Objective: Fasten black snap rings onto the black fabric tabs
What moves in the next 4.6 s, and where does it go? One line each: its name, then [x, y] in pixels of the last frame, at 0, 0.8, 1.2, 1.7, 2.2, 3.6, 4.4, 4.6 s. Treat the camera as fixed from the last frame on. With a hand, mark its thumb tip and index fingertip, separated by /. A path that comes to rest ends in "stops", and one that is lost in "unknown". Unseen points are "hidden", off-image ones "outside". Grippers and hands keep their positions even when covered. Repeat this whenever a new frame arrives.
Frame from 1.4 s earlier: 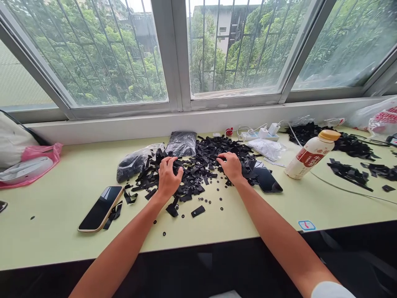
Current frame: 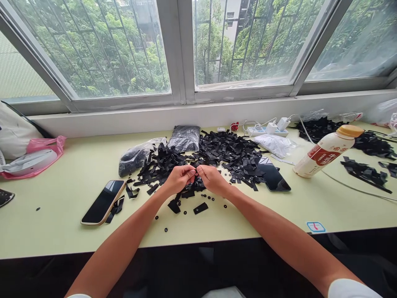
left hand: [198, 171]/[197, 178] [179, 160]/[176, 162] [182, 162]/[178, 154] [192, 169]/[191, 162] [197, 175]/[198, 167] [198, 171]/[196, 175] stops
right hand: [198, 168]/[198, 178] [221, 159]/[219, 154] [240, 154]/[247, 148] [258, 170]/[275, 171] [260, 167]/[278, 165] [214, 164]/[217, 159] [258, 170]/[276, 170] [258, 171]/[278, 171]

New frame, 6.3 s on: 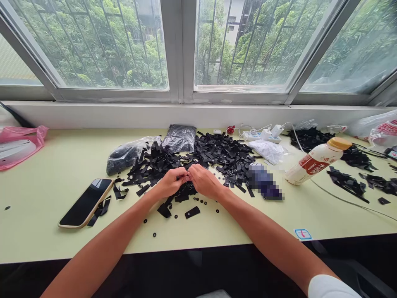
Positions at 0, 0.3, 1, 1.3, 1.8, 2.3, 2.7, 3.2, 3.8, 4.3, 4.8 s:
left hand: [190, 177]/[189, 183] [189, 178]/[190, 182] [189, 173]/[186, 180] [186, 170]/[185, 178] [185, 169]/[185, 170] [177, 164]/[175, 156] [193, 174]/[193, 170] [190, 172]/[188, 178] [190, 174]/[189, 179] [190, 172]/[190, 174] [188, 170]/[184, 166]
right hand: [190, 174]/[191, 180] [192, 170]/[193, 178] [191, 171]/[190, 177] [190, 172]/[190, 176] [188, 172]/[187, 174] [210, 158]/[207, 158] [190, 169]/[190, 168] [195, 166]/[192, 165] [191, 169]/[189, 171] stops

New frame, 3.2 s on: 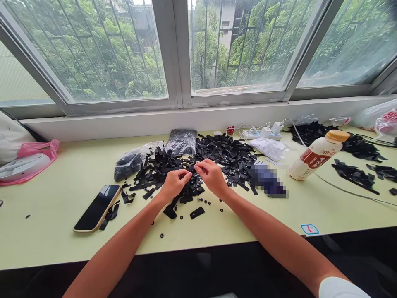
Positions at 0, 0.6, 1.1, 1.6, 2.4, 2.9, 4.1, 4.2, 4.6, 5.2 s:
black fabric tab: hidden hidden hidden hidden hidden hidden hidden hidden [210, 158] [193, 169]
left hand: [193, 173]/[192, 180] [193, 176]/[192, 180] [192, 174]/[193, 175] [191, 172]/[187, 168] [188, 179]/[197, 169] [186, 180]/[195, 164] [185, 171]/[187, 167] [186, 171]/[188, 167] [183, 170]/[185, 166] [191, 174]/[188, 177]
right hand: [197, 167]/[194, 167] [194, 170]/[192, 173] [195, 168]/[194, 171] [195, 170]/[193, 172] [192, 180]/[194, 184] [193, 177]/[194, 185] [225, 163]/[227, 162] [228, 162]/[227, 163] [208, 158]/[207, 160] [198, 168]/[196, 165]

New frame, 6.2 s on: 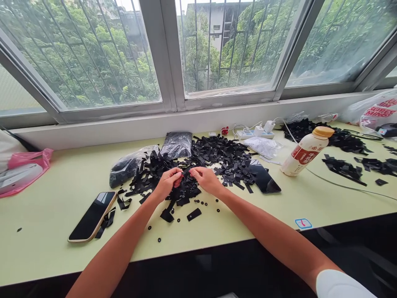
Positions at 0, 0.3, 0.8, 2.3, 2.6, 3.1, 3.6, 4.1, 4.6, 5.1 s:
left hand: [184, 173]/[183, 176] [182, 171]/[180, 177] [183, 173]/[184, 176] [190, 180]/[189, 186] [189, 179]/[189, 184] [187, 176]/[183, 183] [177, 172]/[176, 164] [188, 177]/[188, 166] [189, 179]/[186, 189] [189, 178]/[187, 187]
right hand: [190, 170]/[190, 177] [187, 177]/[187, 180] [194, 171]/[191, 172] [190, 174]/[192, 179] [189, 173]/[191, 182] [190, 171]/[198, 182] [216, 162]/[212, 159] [194, 171]/[192, 171] [189, 177]/[186, 181] [189, 173]/[188, 179]

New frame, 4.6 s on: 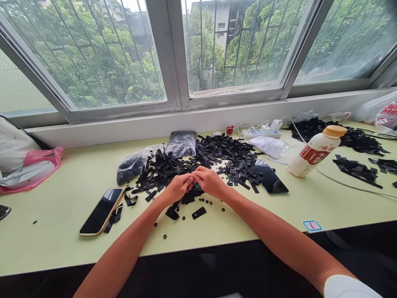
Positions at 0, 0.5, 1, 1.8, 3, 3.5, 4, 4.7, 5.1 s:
black fabric tab: hidden hidden hidden hidden [193, 168] [193, 170] [193, 176] [191, 172] [189, 175]
left hand: [194, 178]/[191, 188] [194, 177]/[192, 185] [190, 173]/[191, 177] [179, 172]/[182, 165] [192, 172]/[193, 170] [193, 174]/[188, 182] [196, 183]/[189, 188] [189, 179]/[184, 183] [190, 176]/[185, 183]
right hand: [194, 175]/[191, 179] [194, 171]/[193, 178] [195, 171]/[191, 165] [215, 162]/[215, 160] [195, 167]/[194, 168] [196, 168]/[194, 167] [194, 172]/[195, 178] [195, 168]/[202, 177] [190, 175]/[190, 175]

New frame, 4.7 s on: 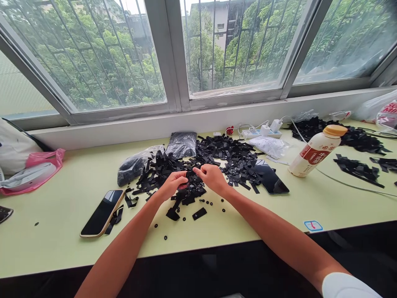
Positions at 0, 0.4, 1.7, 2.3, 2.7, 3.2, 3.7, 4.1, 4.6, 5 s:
black fabric tab: hidden hidden hidden hidden hidden [225, 153] [196, 178] [194, 172] [192, 176] [191, 177]
left hand: [189, 180]/[184, 184] [190, 177]/[185, 184] [192, 180]/[182, 184] [186, 180]/[179, 182] [184, 175]/[179, 181] [187, 174]/[187, 170] [196, 182]/[194, 183] [193, 177]/[189, 183] [195, 181]/[195, 185] [192, 179]/[192, 183]
right hand: [194, 168]/[202, 178] [190, 176]/[190, 176] [193, 172]/[192, 180] [190, 174]/[187, 173] [217, 156]/[216, 155] [222, 153]/[222, 154] [201, 179]/[196, 181] [199, 168]/[198, 169] [193, 174]/[196, 180] [191, 173]/[194, 183]

